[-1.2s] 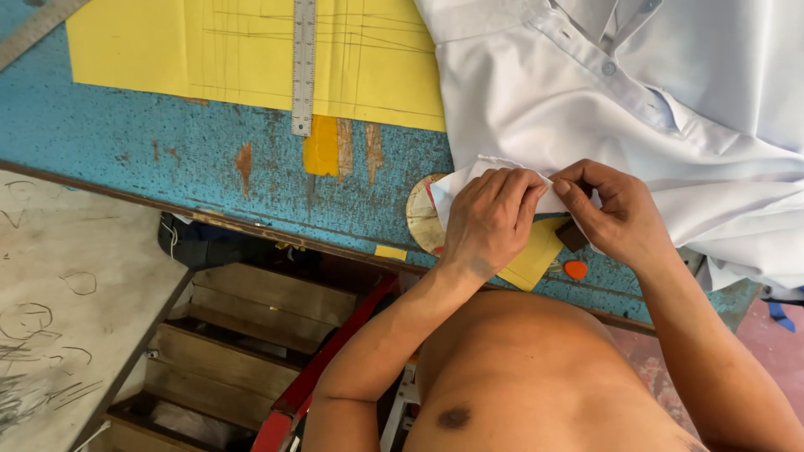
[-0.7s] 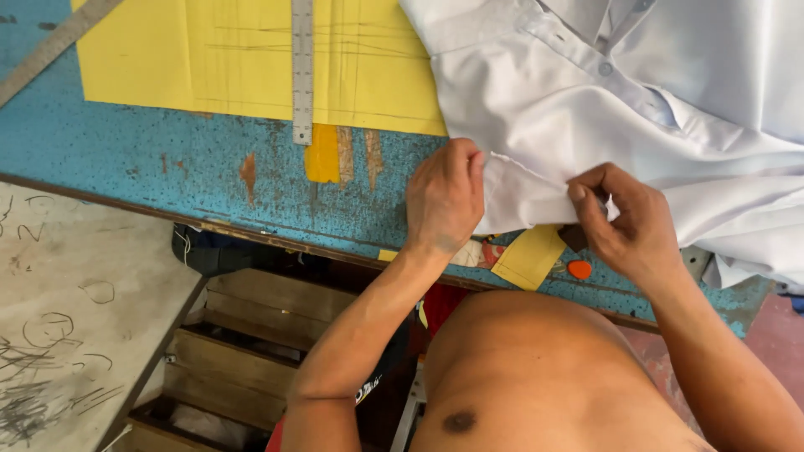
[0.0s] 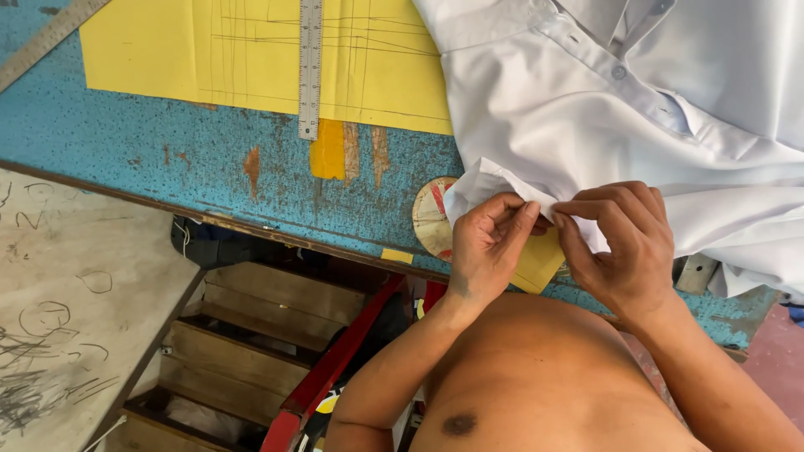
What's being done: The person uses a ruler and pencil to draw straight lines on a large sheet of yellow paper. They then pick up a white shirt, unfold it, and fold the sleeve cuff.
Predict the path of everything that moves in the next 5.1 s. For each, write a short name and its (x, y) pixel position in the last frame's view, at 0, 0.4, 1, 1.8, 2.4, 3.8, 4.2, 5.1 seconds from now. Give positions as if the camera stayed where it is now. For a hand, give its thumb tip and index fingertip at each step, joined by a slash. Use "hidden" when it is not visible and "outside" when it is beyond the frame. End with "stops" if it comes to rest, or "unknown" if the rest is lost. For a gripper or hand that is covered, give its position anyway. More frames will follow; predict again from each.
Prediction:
left hand: (536, 206)/(542, 216) (539, 217)/(540, 224) (526, 223)/(526, 227) (520, 207)/(526, 198) (539, 199)/(538, 195) (534, 181)/(535, 189) (550, 193)/(533, 180) (508, 183)/(502, 183)
right hand: (565, 206)/(561, 212) (570, 204)/(567, 214) (539, 220)/(544, 220) (542, 208)/(547, 200) (566, 201)/(553, 209) (571, 190)/(563, 206) (568, 185)/(565, 202) (575, 193)/(571, 201)

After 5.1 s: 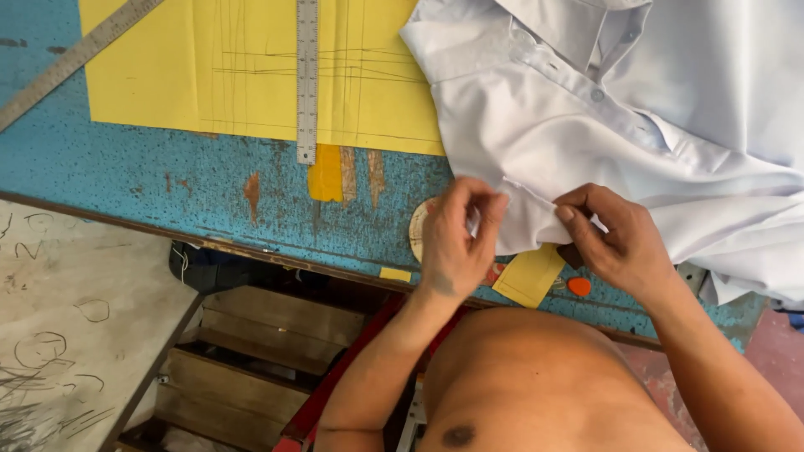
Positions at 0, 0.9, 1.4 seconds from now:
left hand: (500, 204)/(495, 203) (524, 245)/(526, 249) (527, 245)/(526, 249)
right hand: (565, 211)/(562, 218) (549, 237)/(552, 245) (563, 236)/(558, 220)

